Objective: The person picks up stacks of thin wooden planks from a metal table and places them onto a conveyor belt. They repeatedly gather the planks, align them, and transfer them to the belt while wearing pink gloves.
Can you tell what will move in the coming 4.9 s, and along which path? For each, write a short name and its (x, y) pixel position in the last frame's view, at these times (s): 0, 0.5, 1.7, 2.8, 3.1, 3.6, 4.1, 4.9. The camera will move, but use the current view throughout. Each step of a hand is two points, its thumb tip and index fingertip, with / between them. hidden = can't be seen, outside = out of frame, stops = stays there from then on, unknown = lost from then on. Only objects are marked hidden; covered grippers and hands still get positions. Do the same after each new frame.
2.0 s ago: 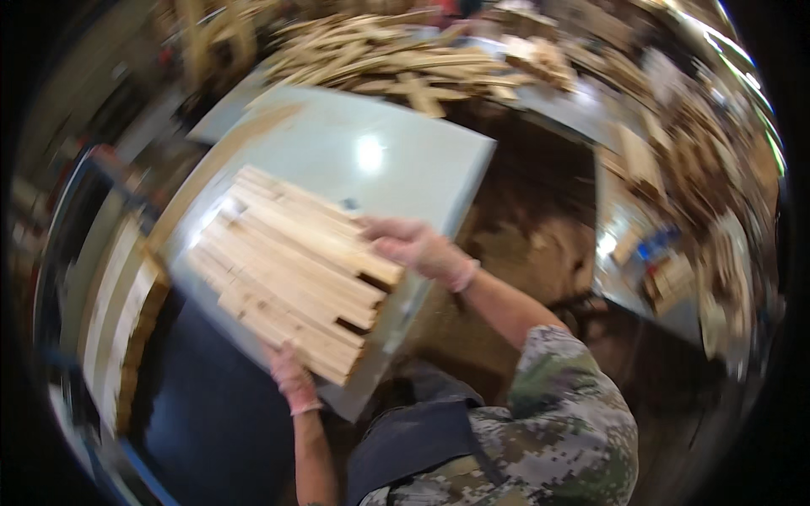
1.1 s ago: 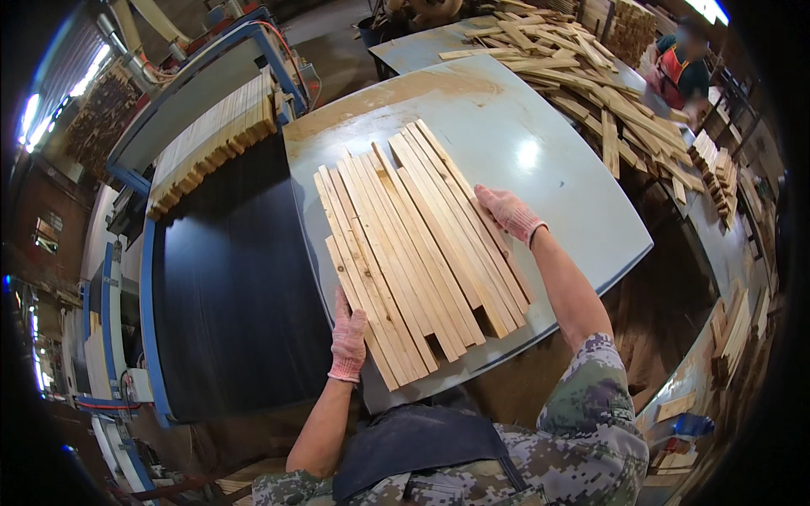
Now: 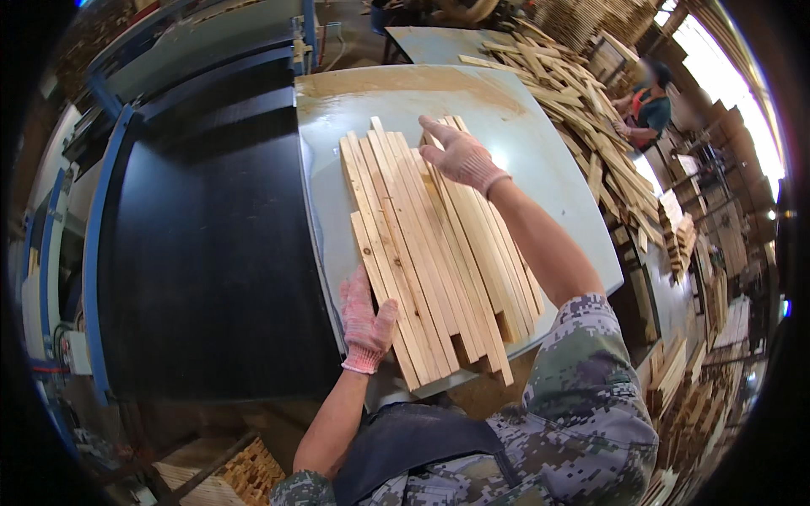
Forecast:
bundle of wooden planks: (437, 253) (430, 277) (463, 259) (120, 288) (115, 300) (117, 376) (275, 496) hidden
single wooden plank: hidden hidden (587, 267) (587, 267) (587, 267) (587, 267) (588, 283) (629, 316)
left hand: (398, 302)/(369, 266) (400, 297)/(368, 262) (355, 294)/(338, 265) (111, 309)/(99, 299) (103, 324)/(91, 310) (170, 392)/(159, 355) (508, 375)/(507, 357) (628, 249)/(619, 261)
right hand: (426, 150)/(429, 119) (498, 367)/(511, 329) (543, 254)/(544, 249) (137, 294)/(165, 263) (133, 325)/(144, 293) (507, 299)/(544, 280) (568, 335)/(572, 333) (630, 377)/(640, 367)

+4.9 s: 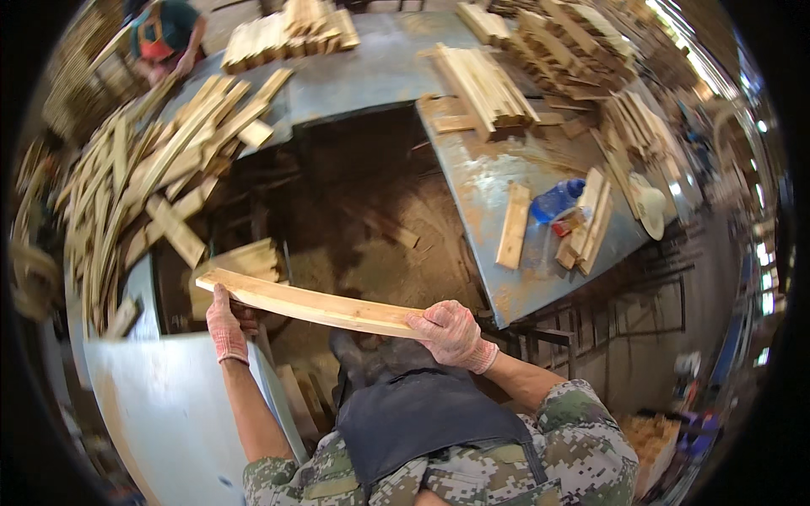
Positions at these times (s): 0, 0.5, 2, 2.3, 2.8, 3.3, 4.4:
single wooden plank: (316, 307) (414, 133) (484, 136) stops
reddish wooden plank: (383, 224) (383, 224) (383, 224) (383, 224) (372, 231) (370, 199) (355, 92)
left hand: (216, 280)/(234, 299) (344, 170)/(323, 149) (368, 195)/(368, 205) (370, 248)/(372, 252) (378, 226)/(376, 225) (367, 237)/(372, 238) (378, 98)/(370, 101)
right hand: (423, 334)/(412, 319) (454, 180)/(460, 163) (390, 222)/(396, 219) (393, 245)/(401, 243) (414, 248)/(415, 234) (378, 213)/(378, 219) (377, 146)/(390, 124)

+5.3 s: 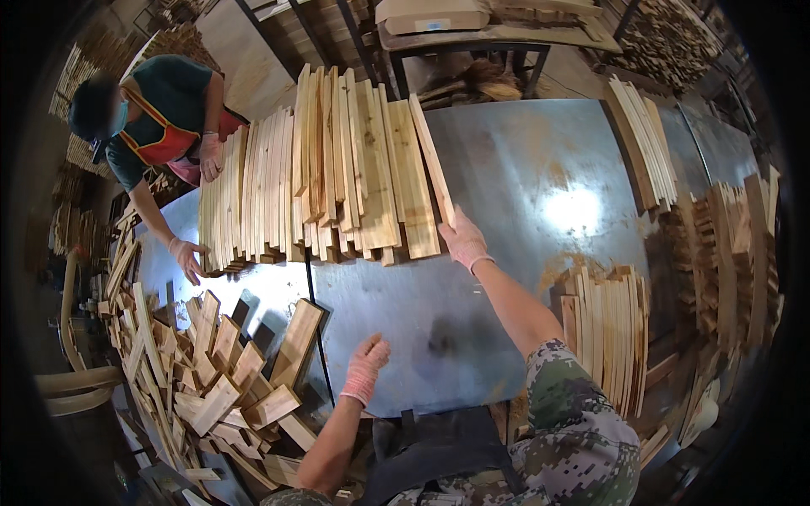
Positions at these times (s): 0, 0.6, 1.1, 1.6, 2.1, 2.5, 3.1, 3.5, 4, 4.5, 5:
small bundle of wooden planks: (329, 145) (328, 137) (317, 143) (335, 234) (353, 284) (497, 377) (541, 391) (539, 397) (543, 395) (540, 389) (571, 379)
row of pale wooden planks: (611, 335) (611, 335) (611, 335) (611, 335) (611, 335) (611, 335) (611, 335) (611, 335) (611, 335) (595, 352) (615, 345)
left hand: (383, 342)/(381, 336) (329, 190)/(295, 186) (300, 175)/(291, 183) (312, 281)/(317, 283) (336, 313)/(346, 303) (484, 419)/(474, 383) (534, 430)/(511, 401) (528, 418)/(514, 413) (529, 380)/(519, 382) (537, 368)/(526, 361) (562, 371)/(556, 364)
right hand: (444, 226)/(459, 207) (373, 202)/(387, 180) (331, 175)/(350, 172) (351, 283)/(380, 252) (351, 326)/(391, 287) (492, 422)/(538, 381) (550, 423)/(572, 402) (578, 466)/(585, 462) (556, 456)/(558, 456) (537, 441)/(525, 432) (556, 439)/(548, 435)

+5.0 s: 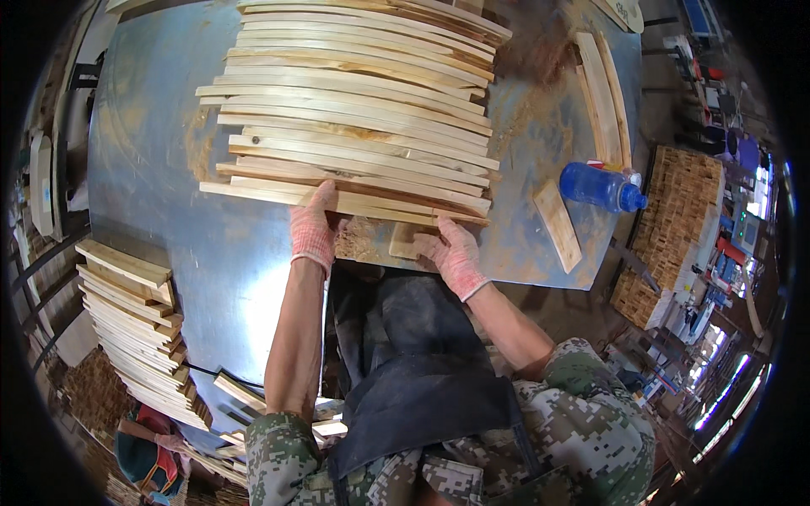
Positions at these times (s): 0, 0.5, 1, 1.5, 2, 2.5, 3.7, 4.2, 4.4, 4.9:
small bundle of wooden planks: (348, 171) (367, 111) stops
large bundle of wooden planks: (130, 304) (130, 304) (130, 304) (130, 304) (130, 304) (136, 317) (146, 301) (268, 323) (289, 336) (291, 333)
row of pale wooden planks: (361, 70) (373, 30) stops
left hand: (328, 181)/(324, 180) (323, 215)/(320, 211) (249, 355)/(253, 343) (199, 309)/(209, 294) (179, 317)/(179, 290) (186, 362)/(193, 373) (222, 344)/(214, 357) (349, 367)/(326, 380) (363, 391)/(345, 388) (278, 374)/(266, 366)
right hand: (443, 217)/(435, 219) (430, 228)/(421, 238) (211, 292)/(214, 276) (167, 267)/(167, 257) (170, 284)/(165, 262) (157, 288)/(150, 262) (151, 264)/(152, 244) (319, 264)/(327, 235) (345, 273)/(342, 240) (320, 281)/(323, 259)

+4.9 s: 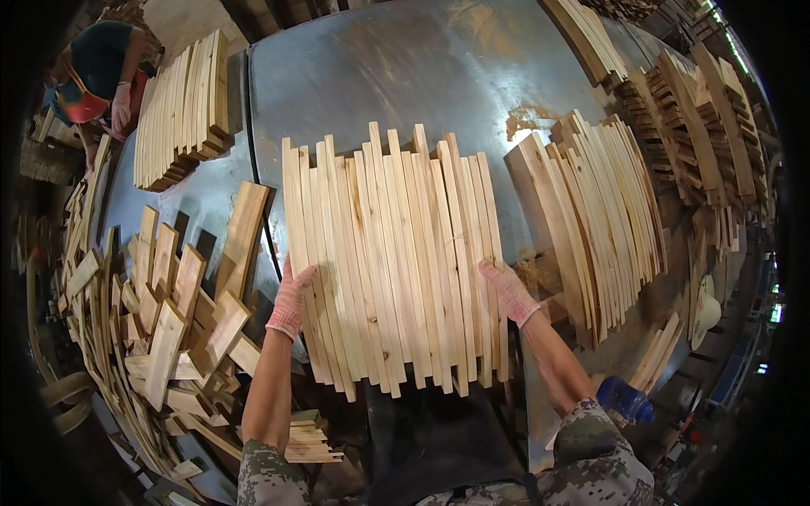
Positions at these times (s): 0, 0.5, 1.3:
large bundle of wooden planks: (395, 263) (412, 284) (276, 462)
left hand: (314, 267)/(293, 250) (335, 314)/(318, 283) outside/(238, 486)
right hand: (482, 266)/(479, 261) (500, 295)/(490, 280) (357, 391)/(349, 373)

